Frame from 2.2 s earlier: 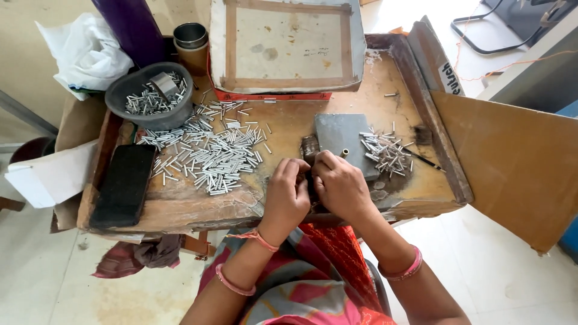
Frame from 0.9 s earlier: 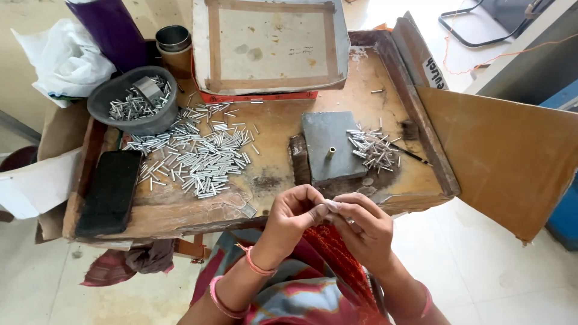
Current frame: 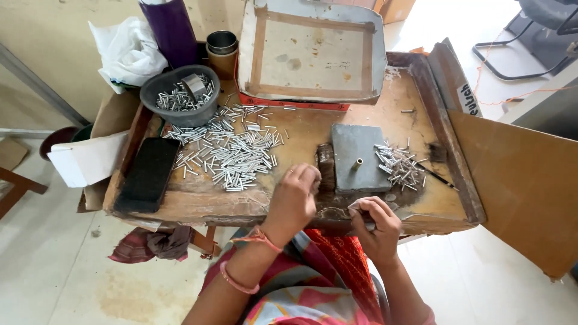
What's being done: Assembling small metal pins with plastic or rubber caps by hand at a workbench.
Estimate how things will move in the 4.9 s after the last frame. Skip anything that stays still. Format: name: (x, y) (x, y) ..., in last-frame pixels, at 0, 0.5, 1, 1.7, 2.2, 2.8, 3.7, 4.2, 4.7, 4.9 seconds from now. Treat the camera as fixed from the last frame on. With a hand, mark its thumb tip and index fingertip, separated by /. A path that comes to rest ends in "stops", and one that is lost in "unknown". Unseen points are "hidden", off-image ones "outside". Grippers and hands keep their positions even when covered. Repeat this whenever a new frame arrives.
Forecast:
left hand: (309, 188)/(316, 179) (346, 208)/(353, 200) (350, 228)/(355, 212) (348, 229)/(343, 225) (347, 228)/(342, 226) (349, 227)/(346, 229) unknown
right hand: (354, 208)/(355, 206) (366, 206)/(359, 205) (362, 227)/(356, 213) (365, 226)/(365, 222) (356, 229)/(358, 221) (361, 231)/(367, 216) (238, 303)/(233, 300) (233, 297)/(230, 296) (243, 285)/(238, 279) (265, 253)/(259, 245)

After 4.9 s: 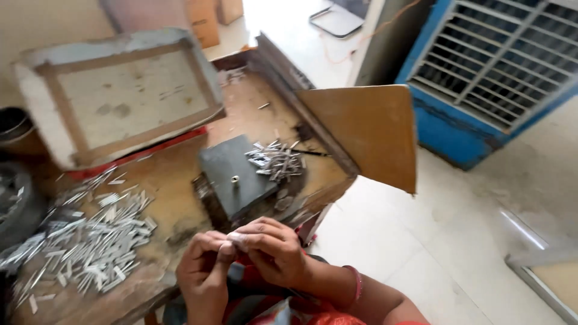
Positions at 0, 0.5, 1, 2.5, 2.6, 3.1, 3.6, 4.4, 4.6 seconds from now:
left hand: (230, 245)/(224, 248) (292, 201)/(276, 168) (286, 186)/(282, 153) (289, 177)/(284, 144) (288, 178)/(290, 147) (312, 212)/(316, 208) (315, 210)/(315, 206) (294, 201)/(293, 200) (300, 206)/(298, 207)
right hand: (244, 247)/(237, 240) (354, 166)/(359, 157) (301, 174)/(297, 165) (315, 208)/(314, 202) (318, 204)/(318, 198) (327, 210)/(323, 207) (326, 208)/(330, 205) (299, 213)/(300, 196) (308, 209)/(308, 205)

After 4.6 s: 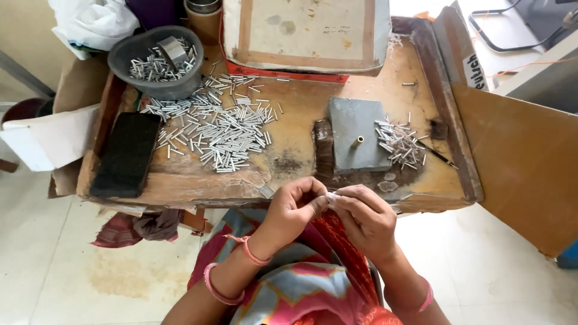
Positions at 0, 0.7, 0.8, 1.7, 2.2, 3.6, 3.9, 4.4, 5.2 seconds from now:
small silver metal pin: hidden hidden hidden (314, 197) hidden (336, 205) (338, 208) stops
left hand: (326, 200)/(323, 202) (267, 158)/(274, 151) (266, 162)/(275, 153) (304, 203)/(309, 196) (328, 205)/(335, 195) (332, 208)/(326, 206) (333, 211)/(327, 208) (336, 207)/(333, 207) (340, 210)/(332, 208)
right hand: (335, 203)/(335, 198) (348, 194)/(348, 189) (348, 192)/(348, 188) (343, 192)/(342, 190) (345, 197)/(340, 198) (349, 210)/(349, 205) (343, 212)/(342, 204) (348, 215)/(354, 197) (347, 209)/(351, 205)

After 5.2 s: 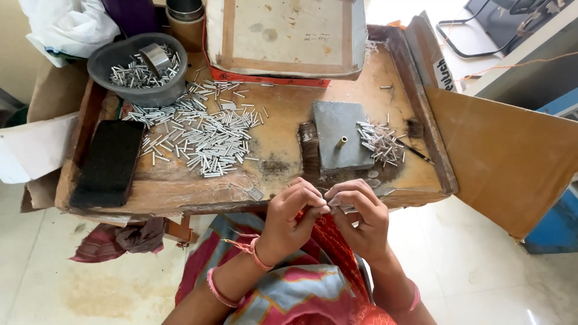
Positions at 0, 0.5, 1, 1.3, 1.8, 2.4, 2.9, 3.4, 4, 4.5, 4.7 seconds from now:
left hand: (325, 206)/(318, 204) (322, 205)/(317, 203) (323, 209)/(316, 207) (312, 202)/(305, 201) (318, 201)/(314, 206) (325, 204)/(317, 206) (328, 206)/(315, 210) (318, 184)/(313, 192) (312, 137)/(309, 123) (313, 116)/(316, 114) (293, 112)/(305, 109)
right hand: (332, 205)/(335, 200) (328, 207)/(342, 179) (332, 208)/(334, 204) (348, 200)/(345, 207) (331, 207)/(337, 200) (334, 205)/(339, 204) (334, 211)/(340, 209) (326, 194)/(328, 190) (373, 144)/(382, 136) (313, 186)/(315, 170) (310, 175)/(308, 165)

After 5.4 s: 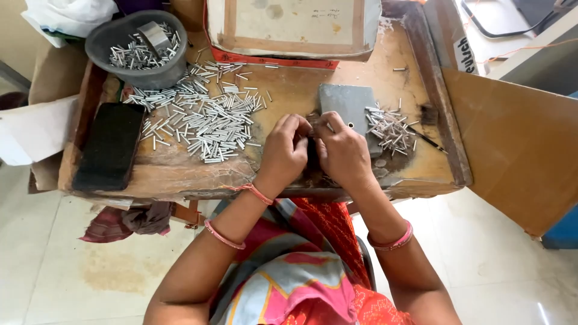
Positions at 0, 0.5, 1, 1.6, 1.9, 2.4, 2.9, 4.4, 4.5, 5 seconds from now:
left hand: (302, 137)/(304, 128) (313, 143)/(311, 137) (324, 173)/(330, 170) (326, 190)/(324, 189) (248, 151)/(252, 141) (327, 178)/(337, 170) (337, 193)/(342, 181) (338, 197)/(334, 195) stops
right hand: (318, 140)/(317, 131) (329, 138)/(330, 132) (344, 179)/(339, 180) (335, 191)/(338, 187) (340, 180)/(342, 177) (349, 175)/(344, 172) (356, 181)/(352, 180) (349, 200)/(352, 195) (349, 198)/(352, 191) (354, 197)/(354, 185)

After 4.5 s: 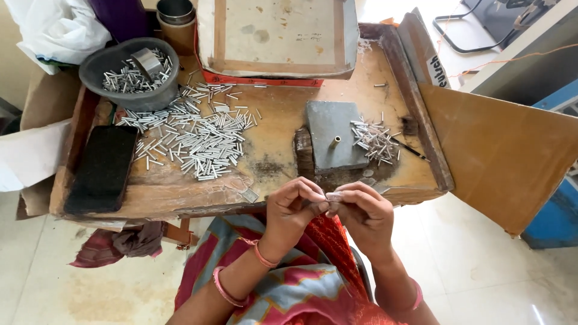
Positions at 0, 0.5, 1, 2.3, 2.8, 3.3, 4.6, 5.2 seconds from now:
small silver metal pin: (326, 200) (333, 203) (335, 205) (327, 172) hidden hidden hidden hidden
left hand: (325, 206)/(319, 204) (326, 202)/(323, 204) (331, 206)/(323, 204) (318, 187)/(317, 176) (301, 177)/(307, 164) (289, 156)/(304, 141) (298, 164)/(298, 157) (313, 190)/(319, 186)
right hand: (335, 206)/(338, 199) (340, 205)/(339, 193) (341, 208)/(348, 200) (337, 169)/(337, 165) (355, 153)/(358, 148) (310, 174)/(307, 166) (307, 164)/(306, 159) (333, 188)/(328, 190)

